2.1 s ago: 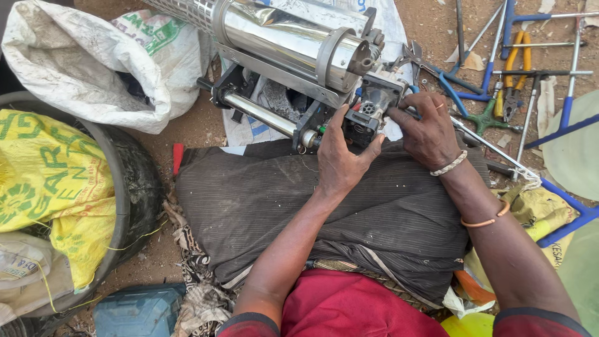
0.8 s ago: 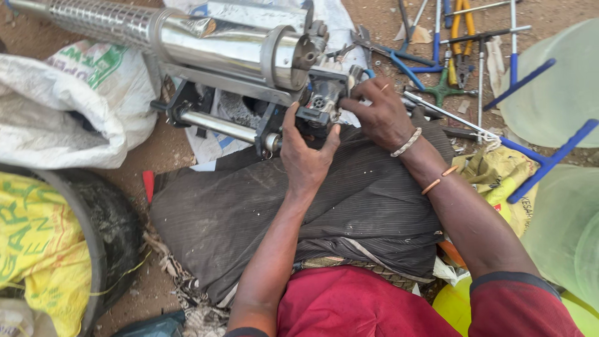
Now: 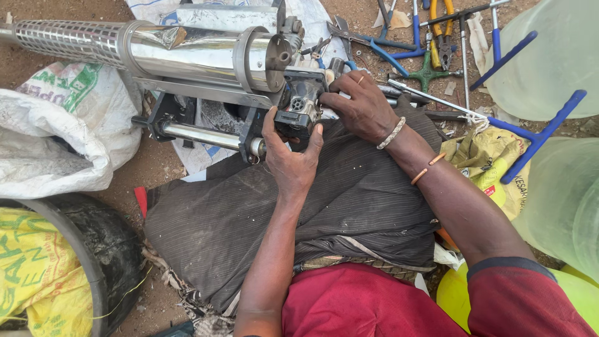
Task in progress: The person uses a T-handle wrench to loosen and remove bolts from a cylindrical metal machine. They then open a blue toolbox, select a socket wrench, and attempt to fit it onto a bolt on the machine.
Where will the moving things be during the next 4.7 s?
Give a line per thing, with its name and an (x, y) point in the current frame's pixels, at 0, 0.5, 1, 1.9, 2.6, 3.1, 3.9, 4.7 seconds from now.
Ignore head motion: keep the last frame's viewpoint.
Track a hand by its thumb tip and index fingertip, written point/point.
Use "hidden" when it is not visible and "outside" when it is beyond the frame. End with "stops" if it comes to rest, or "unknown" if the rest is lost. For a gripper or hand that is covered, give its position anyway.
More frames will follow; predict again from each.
small black and silver pump: (299, 105) (301, 104) (300, 103) (302, 101) (303, 99) (290, 131) (274, 163) hidden
left hand: (324, 130)/(277, 109) (323, 130)/(276, 108) (323, 130)/(276, 107) (324, 130)/(276, 106) (323, 128)/(274, 104) (307, 154)/(270, 130) (251, 173)/(258, 143) outside/(29, 331)
right hand: (330, 108)/(324, 100) (338, 109)/(322, 101) (333, 106)/(324, 100) (335, 106)/(326, 102) (335, 105)/(329, 95) (208, 160)/(205, 129) (284, 201)/(292, 127) (384, 125)/(401, 69)

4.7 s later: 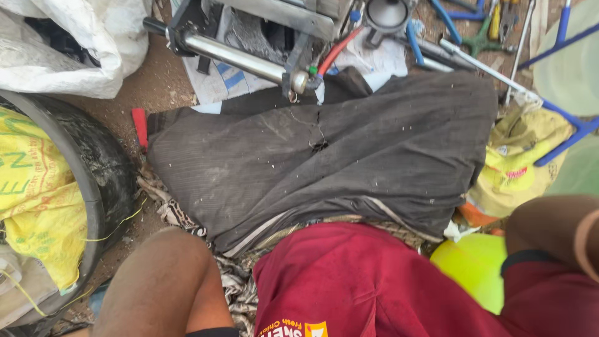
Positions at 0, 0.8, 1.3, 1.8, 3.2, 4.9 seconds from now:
cylindrical steel fogging machine: (285, 23) (285, 23) (285, 23) outside (245, 13) (239, 88)
blue plastic toolbox: (99, 300) (99, 300) (99, 300) (99, 300) (99, 300) outside
left hand: (175, 302)/(129, 234) (139, 292)/(61, 240) (297, 69)/(275, 43) (310, 83)/(288, 68) (289, 113)/(271, 93) (207, 308)/(201, 313)
right hand: (455, 86)/(506, 21) (444, 77)/(474, 18) outside (405, 6)/outside (378, 45)/(374, 15) (261, 166)/(243, 139)

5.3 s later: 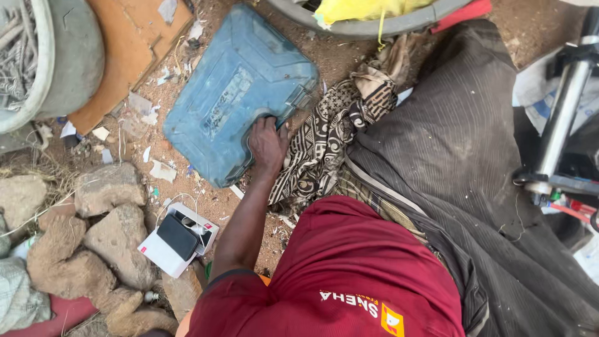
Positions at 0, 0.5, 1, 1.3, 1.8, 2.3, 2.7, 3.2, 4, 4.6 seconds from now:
blue plastic toolbox: (239, 94) (228, 100) (225, 95) (225, 94) (228, 97) (227, 93) (229, 97) stops
left hand: (282, 127)/(274, 121) (286, 128)/(278, 133) (288, 129)/(280, 137) (287, 130)/(280, 139) (287, 129)/(279, 138) (287, 128)/(279, 138) (287, 131)/(278, 137) (290, 102)/(282, 107) (259, 156)/(245, 142) (264, 159)/(244, 141)
right hand: (550, 211)/(591, 184) (301, 120)/(308, 98) (312, 108)/(313, 104) (312, 108)/(313, 103) (319, 104)/(316, 106) (309, 101)/(307, 101) (318, 117)/(316, 106) (329, 111)/(329, 103) (282, 172)/(283, 153) (286, 173)/(291, 164)

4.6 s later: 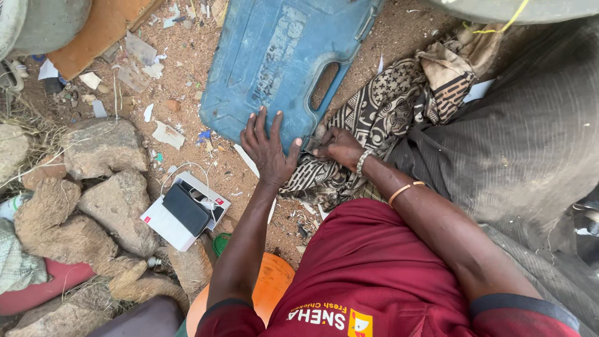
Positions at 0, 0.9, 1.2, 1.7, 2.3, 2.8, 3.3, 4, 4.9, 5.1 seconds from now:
blue plastic toolbox: (281, 58) (284, 57) (284, 56) (283, 56) (257, 46) (257, 50) (276, 70) (294, 79) stops
left hand: (299, 139)/(279, 113) (298, 148)/(283, 110) (300, 141)/(283, 112) (295, 140)/(277, 113) (261, 82)/(243, 63) (337, 100)/(327, 84) (346, 120)/(346, 94) (311, 94)/(283, 74) (297, 103)/(289, 88) (246, 115)/(241, 109)
right hand: (316, 153)/(322, 143) (306, 143)/(324, 145) (311, 146)/(322, 139) (350, 149)/(348, 137) (398, 169)/(394, 151) (532, 228)/(522, 208) (555, 238)/(544, 223) (552, 223)/(540, 208) (567, 222)/(556, 211) (566, 219)/(555, 209)

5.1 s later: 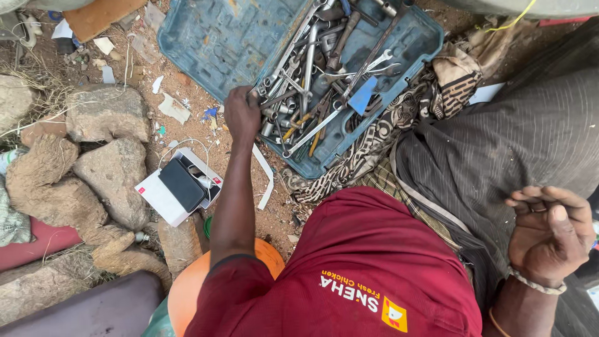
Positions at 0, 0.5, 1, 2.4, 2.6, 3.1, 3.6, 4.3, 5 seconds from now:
small grey tag with metal clip: (253, 94) (252, 73) (251, 49) stops
left hand: (254, 93)/(250, 88) (226, 56)/(209, 51) (307, 119)/(296, 105) (379, 97)/(381, 89) (371, 95)/(380, 85) (369, 68)/(361, 67) (346, 61)/(342, 66) (524, 97)/(515, 74) (437, 63)/(431, 57)
right hand: (558, 216)/(548, 206) (561, 216)/(552, 206) (558, 215)/(548, 205) (554, 225)/(545, 203) (533, 218)/(531, 201) (583, 277)/(575, 252) outside (526, 272)/(547, 260) outside

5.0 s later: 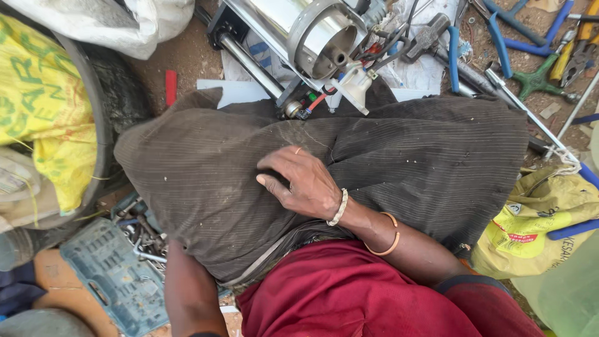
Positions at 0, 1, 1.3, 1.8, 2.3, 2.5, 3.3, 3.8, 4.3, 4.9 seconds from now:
cylindrical steel fogging machine: (304, 37) (304, 37) (304, 37) (304, 37) (304, 37) (304, 37) (304, 37) (304, 37) (205, 95) (234, 94)
small metal socket wrench: hidden hidden hidden hidden hidden hidden (193, 178) (238, 105) (239, 112) (286, 131)
left hand: (171, 182)/(174, 179) (188, 206)/(193, 203) (204, 170)/(210, 167) (162, 276)/(159, 275) (164, 243)/(150, 247) (163, 242)/(148, 238) (219, 212)/(210, 202) (214, 156)/(190, 145) (248, 137)/(229, 110) (298, 150)/(293, 120)
right hand: (262, 181)/(263, 163) (279, 243)/(296, 227) (285, 225)/(297, 207) (275, 175)/(279, 158) (258, 173)/(259, 158) (254, 179)/(253, 162) (198, 194)/(197, 193) (240, 116)/(241, 103) (248, 118)/(243, 109) (303, 136)/(294, 135)

